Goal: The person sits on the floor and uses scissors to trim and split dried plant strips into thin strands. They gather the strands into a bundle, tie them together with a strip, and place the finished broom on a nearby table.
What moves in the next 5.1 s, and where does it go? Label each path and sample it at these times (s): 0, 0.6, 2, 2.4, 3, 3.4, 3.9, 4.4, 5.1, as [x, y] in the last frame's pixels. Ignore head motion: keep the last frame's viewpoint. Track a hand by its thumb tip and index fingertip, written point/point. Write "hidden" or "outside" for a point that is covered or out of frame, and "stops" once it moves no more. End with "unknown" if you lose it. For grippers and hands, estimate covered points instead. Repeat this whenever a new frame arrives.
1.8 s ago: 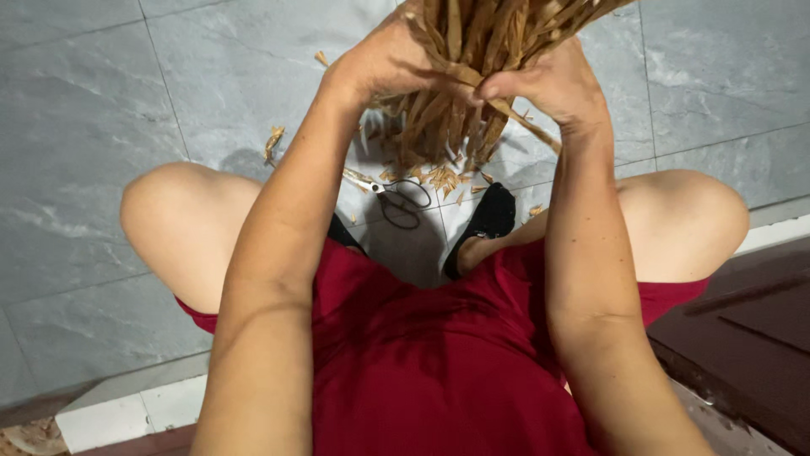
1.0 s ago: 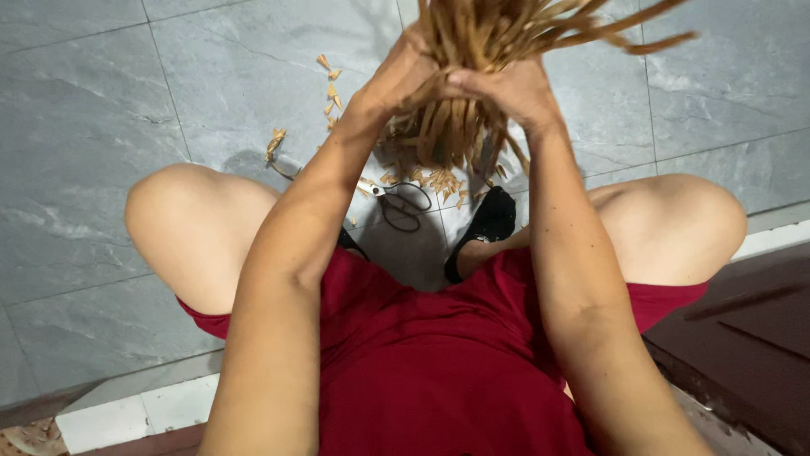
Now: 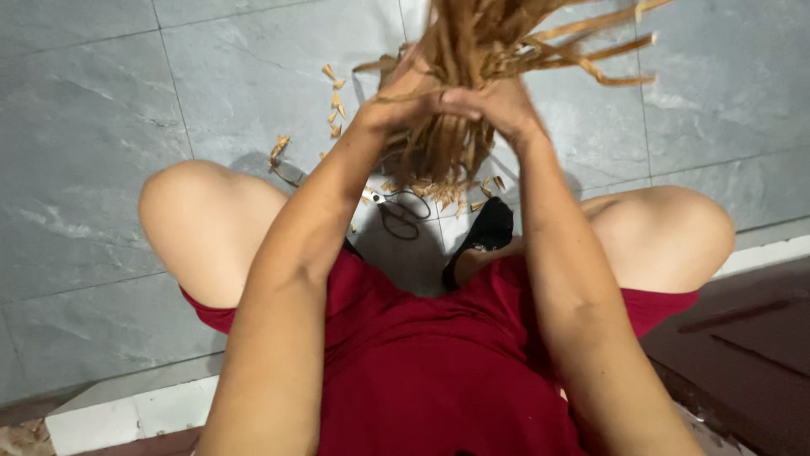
bundle of dried plant strips: [456, 79] [469, 69] hidden [192, 7] [127, 20] [98, 47] [188, 42] [271, 38] [332, 138]
single dried tying strip: hidden hidden hidden [362, 97] [300, 70] [430, 64] [451, 87] [385, 108] [406, 167]
left hand: [471, 120]/[475, 38] [502, 46]/[466, 24] unknown
right hand: [446, 94]/[473, 90] [471, 58]/[473, 22] unknown

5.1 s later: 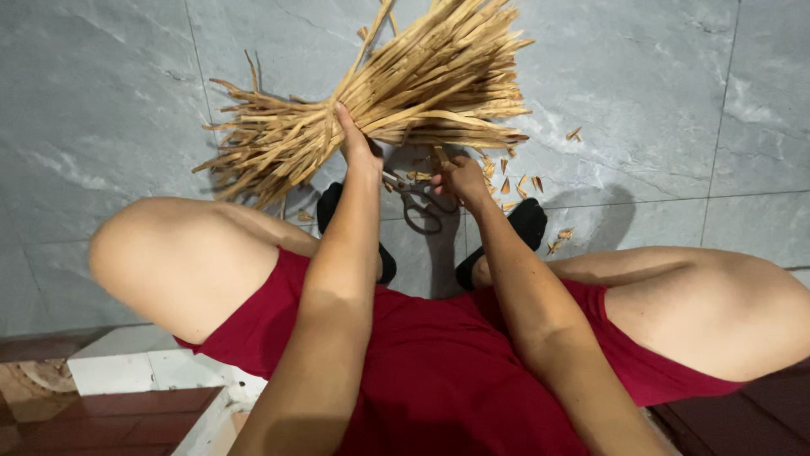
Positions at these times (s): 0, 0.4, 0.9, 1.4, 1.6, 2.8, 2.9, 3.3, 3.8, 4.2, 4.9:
bundle of dried plant strips: [361, 111] [368, 110] [368, 110] [368, 110] [368, 110] [260, 70] [322, 141] [344, 168] [334, 124] [377, 41] [373, 17]
single dried tying strip: [438, 152] [439, 155] [430, 163] [400, 23] [402, 23] hidden hidden [499, 111] [510, 66] outside outside
left hand: [330, 93]/[357, 90] [392, 54]/[361, 50] [403, 14]/[383, 29] [417, 41]/[389, 42] [415, 45]/[397, 42] unknown
right hand: [440, 157]/[435, 160] [445, 161]/[449, 152] [440, 164]/[425, 153] [405, 150]/[401, 135] [404, 150]/[400, 135] outside/[501, 6] [526, 44]/[512, 74] [505, 74]/[527, 63] outside outside outside

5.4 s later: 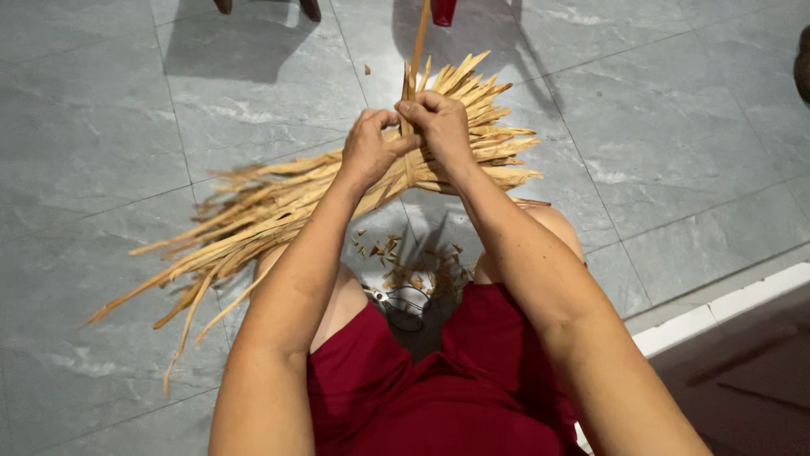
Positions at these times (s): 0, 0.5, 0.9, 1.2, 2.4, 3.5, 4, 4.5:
bundle of dried plant strips: [335, 187] [345, 194] [350, 194] [350, 197] [327, 181] [324, 186] [322, 184] [308, 174]
left hand: [418, 137]/[399, 125] [409, 140]/[400, 137] [414, 143]/[401, 134] [416, 134]/[404, 137] [412, 139]/[408, 137] [409, 156]/[407, 148] [409, 145]/[403, 138] [396, 139]/[394, 129]
right hand: [402, 103]/[404, 116] [399, 108]/[398, 117] [406, 104]/[404, 110] [405, 104]/[403, 108] [424, 133]/[427, 145] [418, 148]/[428, 158] [401, 121]/[414, 114] [408, 139]/[415, 138]

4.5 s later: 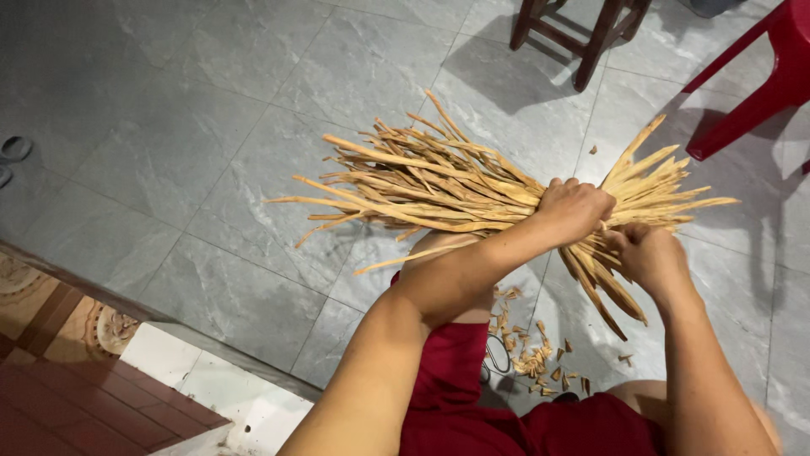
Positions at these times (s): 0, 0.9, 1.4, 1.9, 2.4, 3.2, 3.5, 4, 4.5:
bundle of dried plant strips: [506, 203] [490, 213] [472, 205] [464, 216] [460, 200] [470, 192] [468, 196] [448, 202] [436, 207]
single dried tying strip: [595, 234] [558, 264] [547, 268] [520, 290] [520, 286] [513, 293] [510, 294] [514, 279] [523, 267]
left hand: [599, 226]/[602, 218] [576, 266]/[577, 237] [555, 275]/[538, 235] [533, 290]/[518, 251] [525, 293]/[520, 254] [518, 287]/[529, 263] [521, 283]/[528, 264] [525, 276]/[535, 237] [521, 276]/[526, 242]
right hand: [607, 234]/[613, 238] [589, 223]/[593, 229] [578, 233]/[584, 232] [560, 261]/[562, 261] [540, 258]/[546, 260] [529, 270]/[530, 271] [523, 278]/[528, 281] [538, 232]/[546, 244] [547, 238]/[554, 232]

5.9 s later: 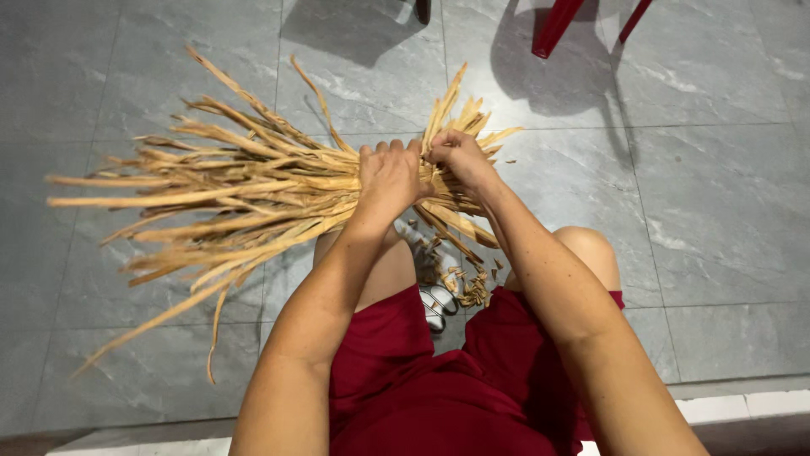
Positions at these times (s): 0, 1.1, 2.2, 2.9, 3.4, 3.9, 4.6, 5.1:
bundle of dried plant strips: [323, 187] [338, 195] [350, 187] [385, 161] [430, 187] stops
black-handled scissors: [430, 300] [430, 300] [430, 300] [430, 300] [430, 300] [416, 295] [440, 201] [488, 209]
single dried tying strip: [425, 177] [433, 177] [420, 171] [455, 165] [466, 192] [466, 192] [466, 192] [465, 199]
left hand: [432, 194]/[415, 153] [422, 161]/[414, 160] [393, 197]/[393, 148] [390, 159]/[380, 129] unknown
right hand: [432, 154]/[435, 147] [448, 148]/[450, 121] [435, 215]/[432, 139] [451, 192]/[473, 150] [427, 261]/[432, 251] [411, 286]/[414, 279] [426, 202]/[433, 178] [478, 211]/[499, 190]

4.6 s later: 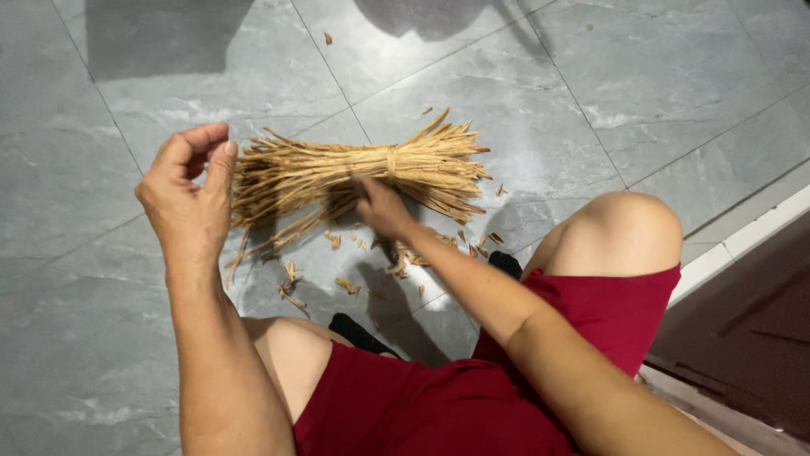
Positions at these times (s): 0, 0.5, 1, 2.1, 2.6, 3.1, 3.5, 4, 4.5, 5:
bundle of dried plant strips: [354, 171] [355, 174] [321, 146] [328, 90] [334, 94] [340, 68] [356, 88] [361, 54] [351, 68] [340, 81]
black-handled scissors: [370, 196] [422, 172] [422, 150] [423, 168] [423, 175] [444, 189] [444, 199] [449, 214] [449, 209] [432, 221]
single dried tying strip: [391, 161] [395, 170] [370, 153] [335, 103] [341, 108] [352, 91] [367, 111] [374, 93] [369, 110] [360, 125]
left hand: [226, 145]/[218, 131] [242, 140]/[233, 125] [333, 167]/[320, 163] [332, 124]/[321, 102] [363, 126]/[326, 103] [362, 121]/[353, 100] [390, 163]/[380, 135] [387, 161]/[347, 120] [374, 160]/[335, 143] [372, 161]/[322, 145]
right hand: [357, 200]/[351, 170] [413, 177]/[425, 146] [394, 166]/[412, 157] [390, 155]/[389, 157] [391, 146]/[388, 146] [400, 133]/[396, 150] [408, 147]/[400, 159] [417, 171]/[406, 172] [413, 182]/[409, 182] [395, 190]/[392, 194]

